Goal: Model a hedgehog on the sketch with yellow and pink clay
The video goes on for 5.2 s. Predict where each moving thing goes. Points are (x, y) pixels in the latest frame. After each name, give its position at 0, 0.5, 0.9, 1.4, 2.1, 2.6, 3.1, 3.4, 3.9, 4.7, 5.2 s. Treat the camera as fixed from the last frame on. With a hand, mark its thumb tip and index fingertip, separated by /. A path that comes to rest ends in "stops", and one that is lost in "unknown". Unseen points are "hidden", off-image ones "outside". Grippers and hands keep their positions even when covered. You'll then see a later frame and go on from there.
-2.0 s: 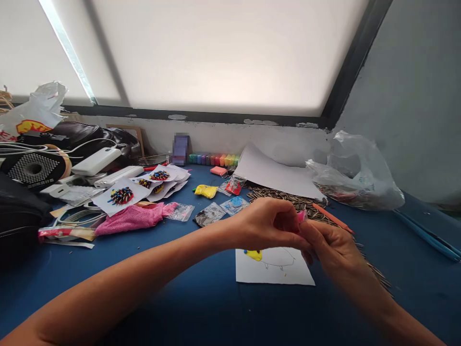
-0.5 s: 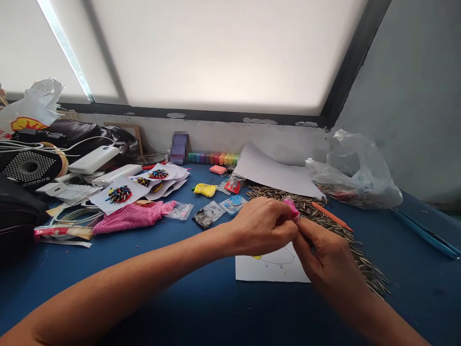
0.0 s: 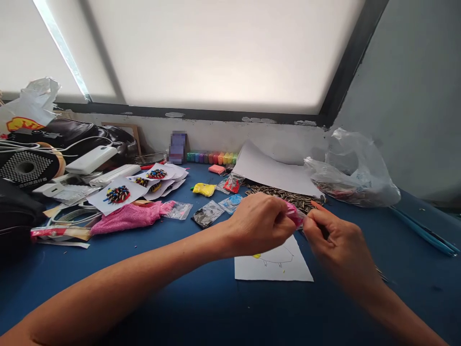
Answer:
clear packet of pink clay: (295, 215) (286, 221) (281, 226) (278, 227) (275, 227) (271, 246) (267, 250) (264, 248) (262, 250) (264, 247) (262, 238)
lump of pink clay: hidden hidden hidden hidden (281, 226) (280, 241) (281, 235) (283, 229) (282, 232) (287, 230) (285, 228)
left hand: (283, 221)/(273, 229) (292, 236)/(293, 207) (281, 236)/(266, 234) (275, 239)/(272, 222) (272, 232)/(267, 240) (283, 258)/(275, 255) (279, 253)/(276, 262) (278, 243)/(266, 256) (290, 237)/(281, 259) (291, 230)/(284, 254) (284, 227)/(277, 227)
right hand: (304, 218)/(319, 242) (297, 214)/(302, 239) (287, 219)/(291, 238) (283, 226)/(287, 231) (282, 226)/(290, 229) (282, 229)/(283, 226) (285, 228)/(285, 237) (292, 223)/(281, 231) (283, 232)/(276, 229) (281, 234)/(270, 225) (282, 226)/(272, 220)

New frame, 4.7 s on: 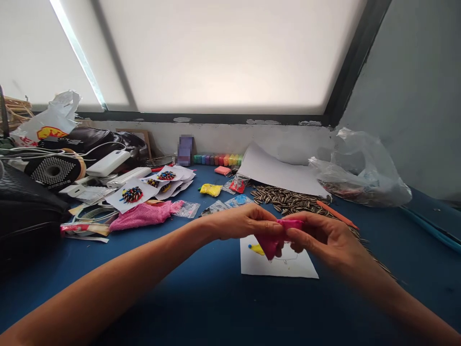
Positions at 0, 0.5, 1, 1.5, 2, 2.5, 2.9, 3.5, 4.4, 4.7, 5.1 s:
clear packet of pink clay: (269, 243) (266, 235) (279, 233) (271, 225) (261, 216) (265, 215) (252, 201) (277, 216) (237, 190) stops
lump of pink clay: (290, 227) (288, 225) (291, 228) (297, 222) (304, 213) (306, 218) (317, 226) (320, 227) (298, 221) (294, 219) (281, 228)
left hand: (294, 227)/(288, 250) (287, 224)/(281, 225) (292, 241)/(273, 240) (285, 240)/(269, 239) (276, 222)/(272, 225) (279, 218)/(273, 223) (265, 198)/(263, 202) (287, 229)/(282, 228) (238, 185)/(239, 184) (294, 216)/(297, 223) (289, 218)/(287, 232)
right hand: (285, 231)/(274, 222) (285, 222)/(276, 218) (281, 225)/(281, 239) (290, 222)/(286, 223) (307, 207)/(302, 210) (305, 208)/(294, 210) (311, 210)/(307, 216) (291, 215)/(306, 244) (288, 219)/(288, 214) (283, 226)/(284, 213) (282, 229)/(279, 225)

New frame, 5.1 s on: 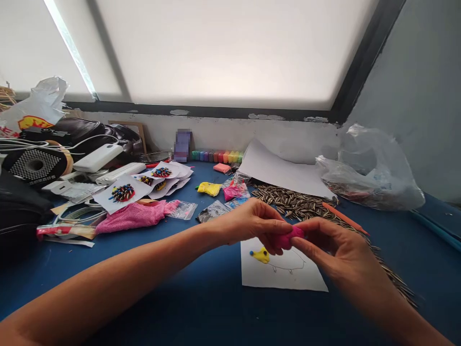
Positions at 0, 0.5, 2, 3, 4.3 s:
lump of pink clay: (289, 236) (287, 235) (309, 244) (347, 248) (306, 222)
left hand: (300, 226)/(295, 241) (294, 248)/(289, 241) (309, 238)/(297, 239) (283, 225)/(291, 217) (240, 192)/(239, 189)
right hand: (290, 238)/(286, 232) (287, 239)/(278, 221) (293, 237)/(293, 242) (326, 236)/(333, 247) (300, 221)/(295, 229)

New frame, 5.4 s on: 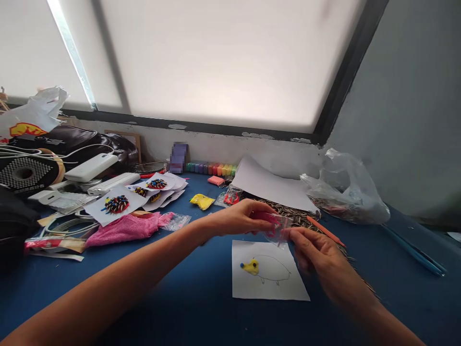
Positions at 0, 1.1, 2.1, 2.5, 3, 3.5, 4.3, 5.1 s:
clear packet of pink clay: (271, 224) (267, 211) (262, 214) (264, 217) (262, 218) (263, 223) (250, 232) (250, 219)
lump of pink clay: hidden hidden (294, 219) (285, 231) (288, 234) (290, 237) (296, 238) (297, 234)
left hand: (278, 228)/(280, 222) (264, 203)/(263, 191) (265, 212)/(258, 223) (271, 213)/(264, 221) (259, 217)/(255, 228) (264, 218)/(257, 228) (278, 221)/(272, 222) (271, 216)/(268, 219)
right hand: (291, 230)/(281, 237) (274, 212)/(277, 225) (278, 216)/(272, 206) (275, 228)/(268, 211) (275, 228)/(261, 217) (271, 225)/(266, 224) (271, 225)/(270, 218) (274, 220)/(274, 221)

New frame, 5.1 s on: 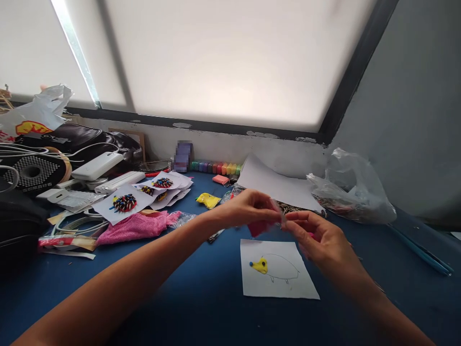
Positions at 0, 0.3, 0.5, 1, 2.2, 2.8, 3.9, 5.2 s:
clear packet of pink clay: (264, 220) (241, 212) (240, 202) (233, 214) stops
lump of pink clay: (310, 235) (293, 233) (288, 235) (287, 244) (283, 244) (288, 254) (291, 254) (284, 241)
left hand: (283, 217)/(278, 219) (245, 218)/(247, 210) (246, 214)/(251, 200) (302, 241)/(297, 248) (290, 244)/(285, 248) (296, 258)/(288, 257) (303, 265)/(298, 271) (293, 245)/(291, 239)
right hand: (286, 221)/(285, 222) (286, 228)/(283, 219) (280, 237)/(276, 226) (283, 248)/(279, 233) (285, 246)/(280, 249) (293, 239)/(286, 245) (293, 240)/(285, 257) (287, 248)/(284, 256)

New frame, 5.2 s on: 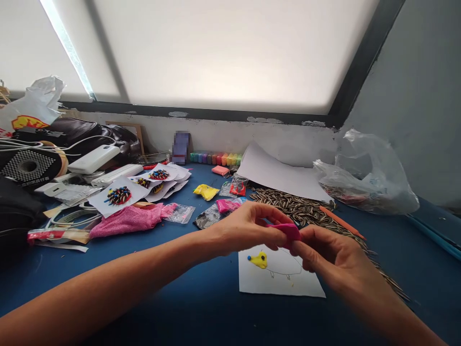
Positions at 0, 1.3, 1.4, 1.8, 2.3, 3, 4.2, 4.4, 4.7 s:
lump of pink clay: (285, 235) (285, 252) (291, 249) (285, 247) (282, 244) (279, 247) (286, 235) (286, 235) (287, 240)
left hand: (296, 240)/(294, 233) (306, 272)/(292, 264) (307, 267)/(294, 257) (303, 249)/(294, 247) (301, 239)/(294, 246) (297, 232)/(292, 237) (298, 234)/(283, 239) (296, 234)/(283, 238) (292, 240)/(288, 236)
right hand: (289, 243)/(286, 251) (289, 240)/(285, 248) (300, 231)/(291, 238) (294, 236)/(288, 238) (294, 240)/(283, 233) (288, 243)/(283, 247) (283, 242)/(283, 259) (283, 241)/(288, 270) (274, 247)/(273, 263)

